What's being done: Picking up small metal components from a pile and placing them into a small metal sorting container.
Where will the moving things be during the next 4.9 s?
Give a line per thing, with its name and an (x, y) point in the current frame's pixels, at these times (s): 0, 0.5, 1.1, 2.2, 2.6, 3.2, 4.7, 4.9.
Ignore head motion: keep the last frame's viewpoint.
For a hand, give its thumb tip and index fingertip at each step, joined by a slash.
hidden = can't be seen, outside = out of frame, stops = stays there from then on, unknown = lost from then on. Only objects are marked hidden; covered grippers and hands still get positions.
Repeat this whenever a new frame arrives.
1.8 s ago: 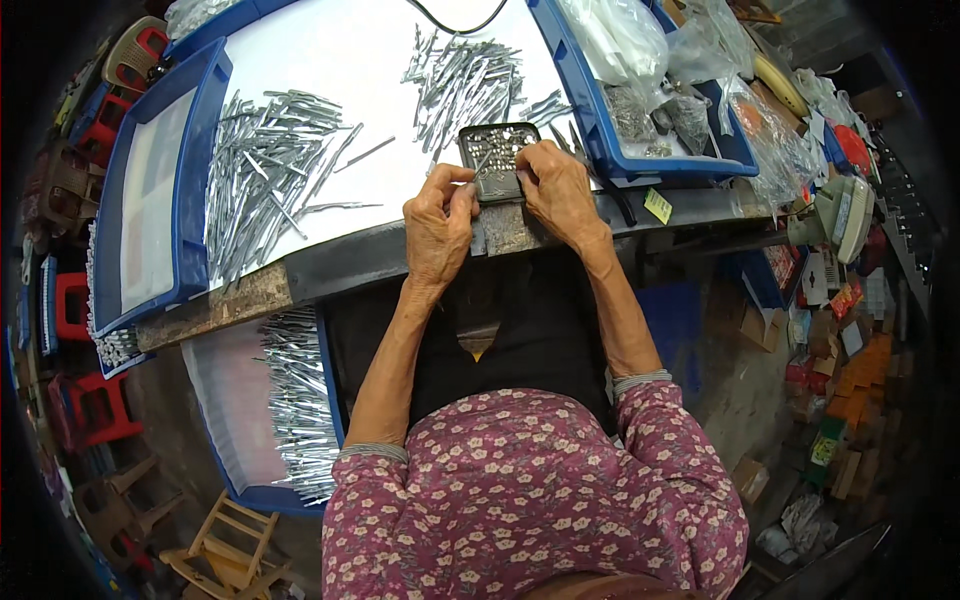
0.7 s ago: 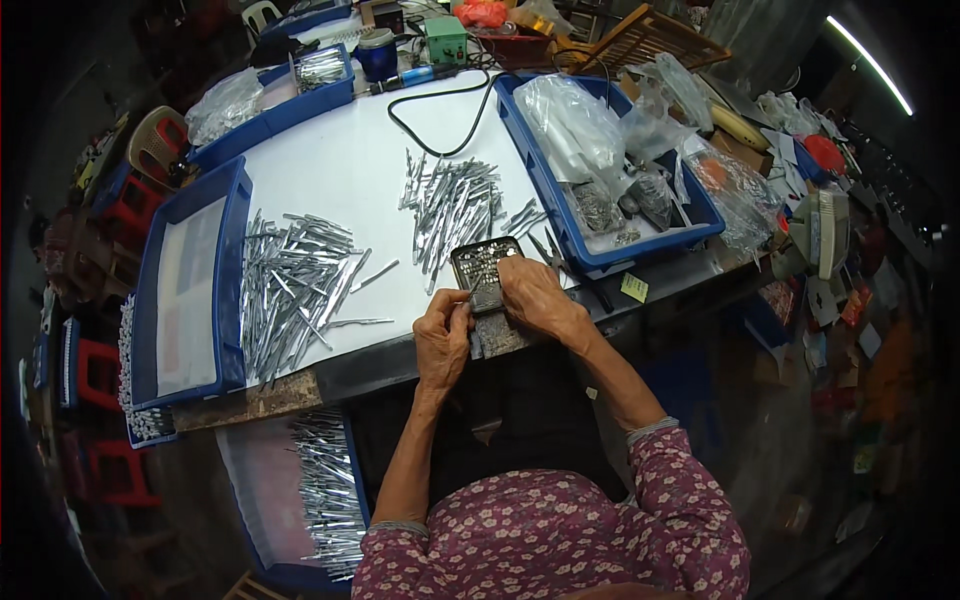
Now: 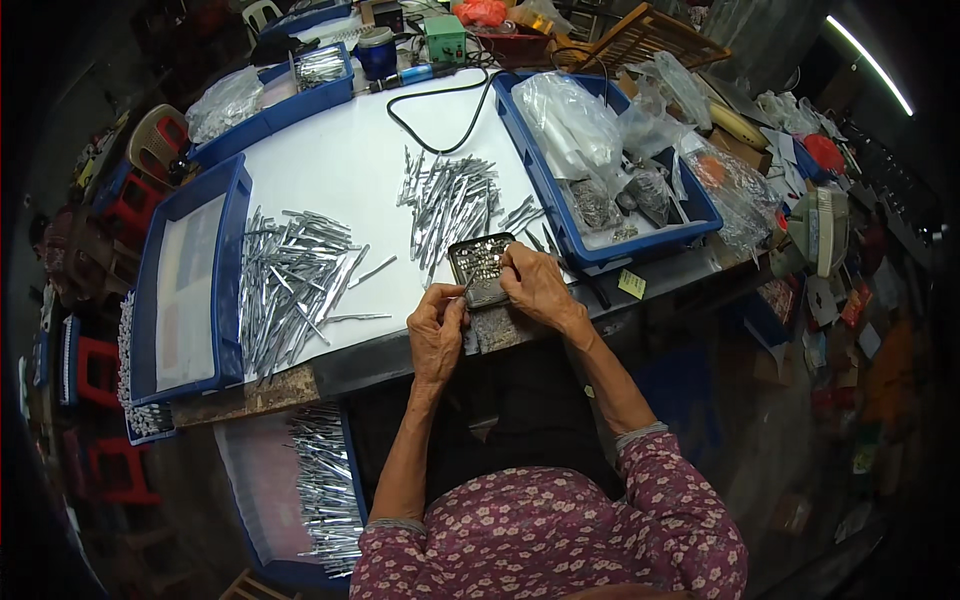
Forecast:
right hand: (507, 268)/(515, 265) (499, 270)/(501, 269) (480, 280)/(480, 279) (483, 284)/(482, 281) (483, 284)/(482, 281) (484, 288)/(484, 285) stops

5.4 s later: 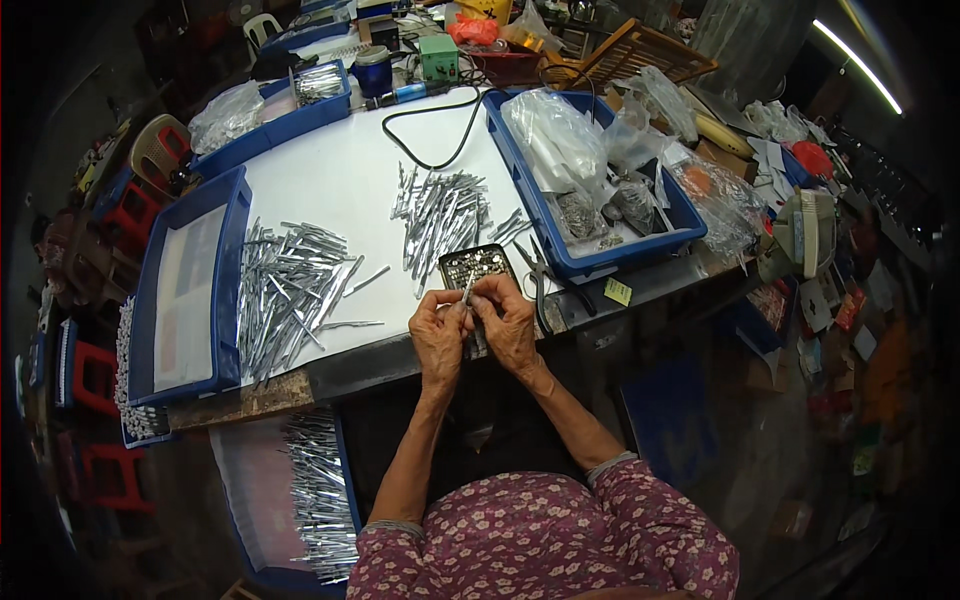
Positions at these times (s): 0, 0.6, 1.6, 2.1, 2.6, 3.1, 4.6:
slim silver metal rod: (466, 294) (466, 294) (464, 290) (461, 297) (453, 301) (454, 300) (450, 283)
left hand: (462, 302)/(464, 301) (462, 302)/(462, 301) (456, 301)/(457, 296) (453, 300)/(455, 296) (450, 301)/(452, 296) (450, 300)/(451, 298) (448, 287)/(446, 285)
right hand: (477, 297)/(476, 291) (473, 298)/(478, 284) (472, 280)/(475, 267) (468, 282)/(468, 273) (458, 287)/(461, 275) (458, 291)/(466, 268) (486, 282)/(484, 264)

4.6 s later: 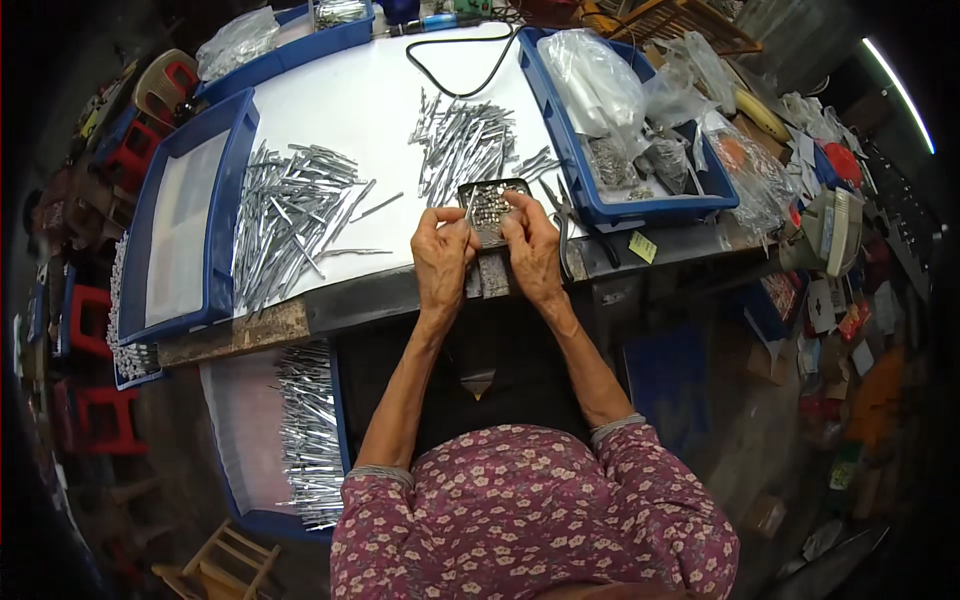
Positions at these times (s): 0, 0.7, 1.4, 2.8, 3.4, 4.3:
slim silver metal rod: (468, 214) (461, 138) hidden hidden hidden hidden
slim silver metal rod: (377, 207) (377, 207) (399, 193) (390, 203) (440, 213) (472, 229)
left hand: (466, 219)/(463, 217) (462, 157)/(464, 147) (399, 194)/(402, 181) (375, 212)/(376, 201) (438, 219)/(440, 217) unknown
right hand: (507, 218)/(506, 199) (524, 234)/(526, 216) (529, 219)/(529, 205) (517, 210)/(523, 210) (510, 210)/(503, 205) (489, 220)/(487, 212)

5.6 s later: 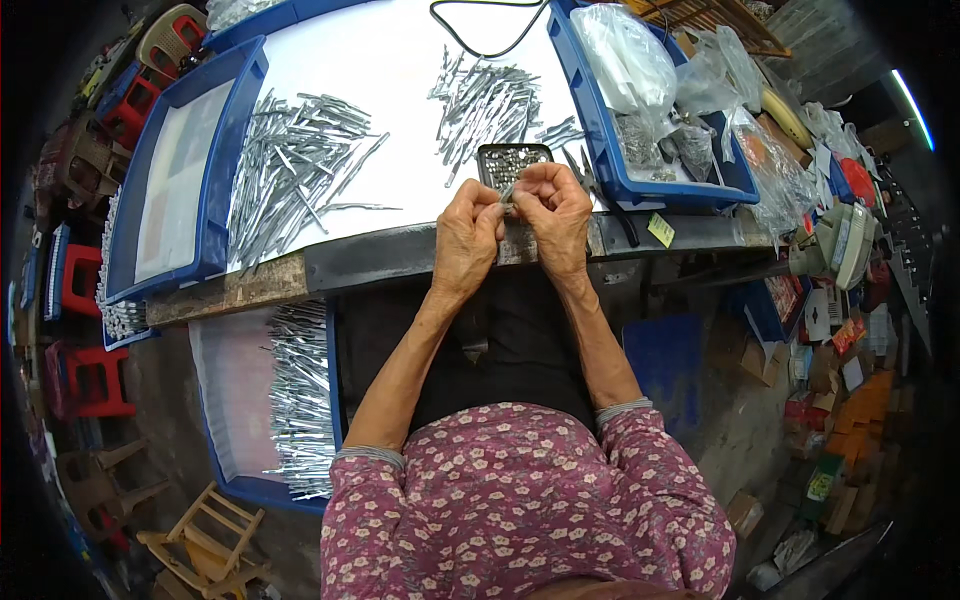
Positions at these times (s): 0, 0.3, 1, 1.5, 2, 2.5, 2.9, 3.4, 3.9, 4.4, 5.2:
slim silver metal rod: (507, 195) (498, 197) (491, 194) (477, 194) (471, 207) (468, 202) (466, 205) (466, 206) (484, 200) stops
left hand: (500, 204)/(500, 209) (489, 201)/(492, 209) (486, 202)/(487, 211) (473, 204)/(473, 192) (472, 208)/(475, 203) (472, 207)/(476, 204) (472, 211)/(478, 207) (473, 210)/(478, 203) (482, 201)/(484, 200) stops
right hand: (520, 191)/(524, 178) (524, 197)/(523, 167) (527, 169)/(523, 167) (506, 180)/(508, 174) (501, 184)/(509, 177) (499, 186)/(508, 183) (498, 184)/(509, 181) (507, 185)/(511, 184) (496, 195)/(497, 189) (492, 199)/(497, 196) (495, 202)/(497, 200)

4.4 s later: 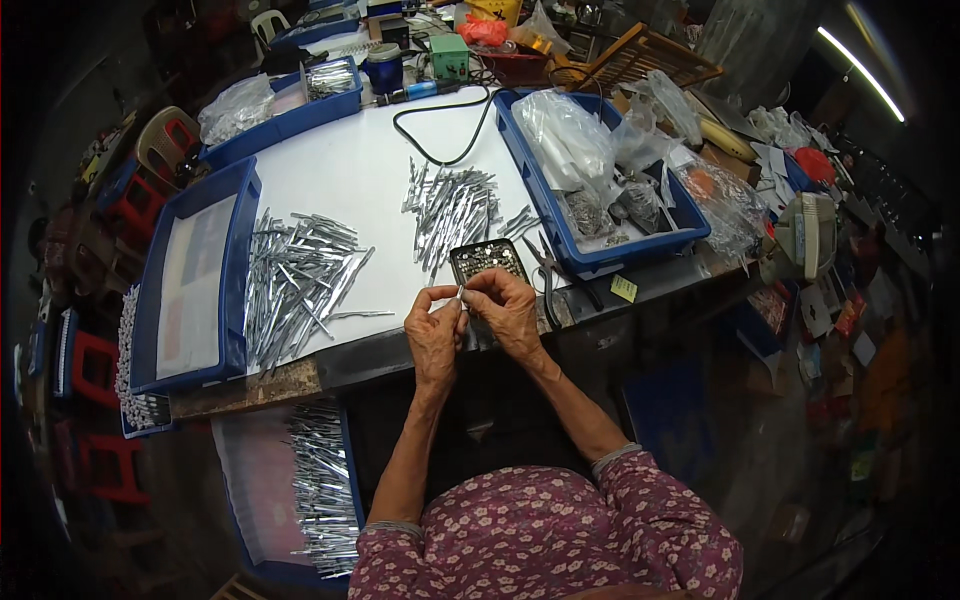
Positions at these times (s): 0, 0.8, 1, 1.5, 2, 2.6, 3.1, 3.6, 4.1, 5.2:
right hand: (466, 295)/(470, 292) (469, 297)/(471, 295) (469, 296)/(472, 290) (465, 296)/(466, 286) (466, 298)/(468, 284) (466, 297)/(465, 283) (466, 296)/(467, 283) (466, 291)/(469, 276) (465, 287)/(467, 271) (477, 264)/(470, 260)

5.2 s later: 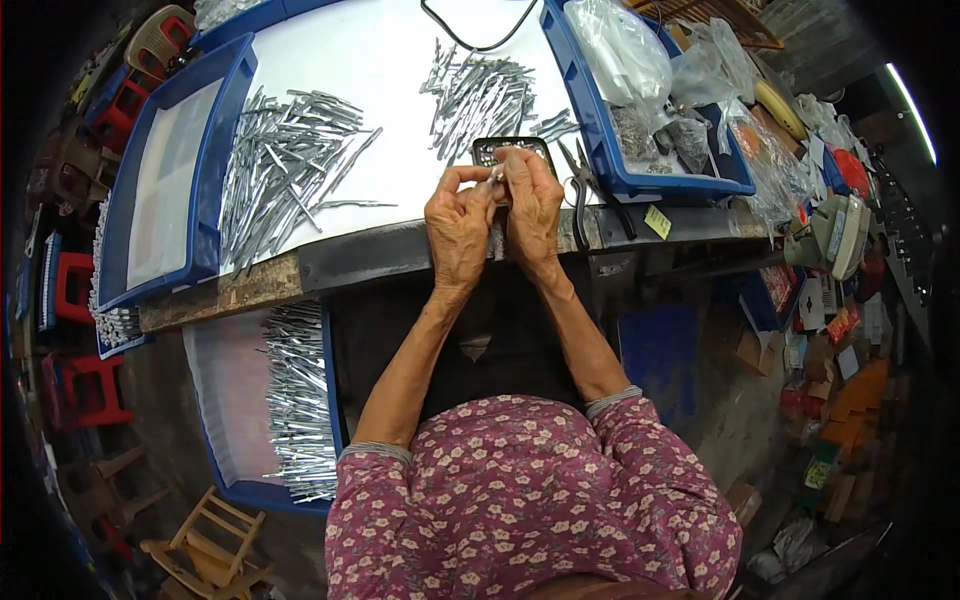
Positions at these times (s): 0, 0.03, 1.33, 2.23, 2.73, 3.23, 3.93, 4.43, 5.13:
slim silver metal rod: (494, 177) (490, 176) (487, 193) (548, 99) hidden hidden hidden hidden hidden
slim silver metal rod: (357, 202) (357, 202) (357, 202) (357, 202) (373, 200) (386, 189) (424, 167) (427, 163) (445, 163)
left hand: (489, 183)/(495, 179) (485, 180)/(493, 177) (481, 192)/(484, 192) (451, 180)/(456, 177) (361, 199)/(362, 192) (360, 194)/(368, 188) (408, 174)/(406, 173) (410, 172)/(409, 172) (432, 170)/(432, 172)
right hand: (508, 160)/(498, 155) (507, 161)/(496, 155) (492, 175)/(502, 156) (548, 97)/(555, 90) (554, 102)/(556, 100) (546, 114)/(545, 108) (507, 188)/(507, 180) (504, 181)/(507, 175) (489, 181)/(497, 165)

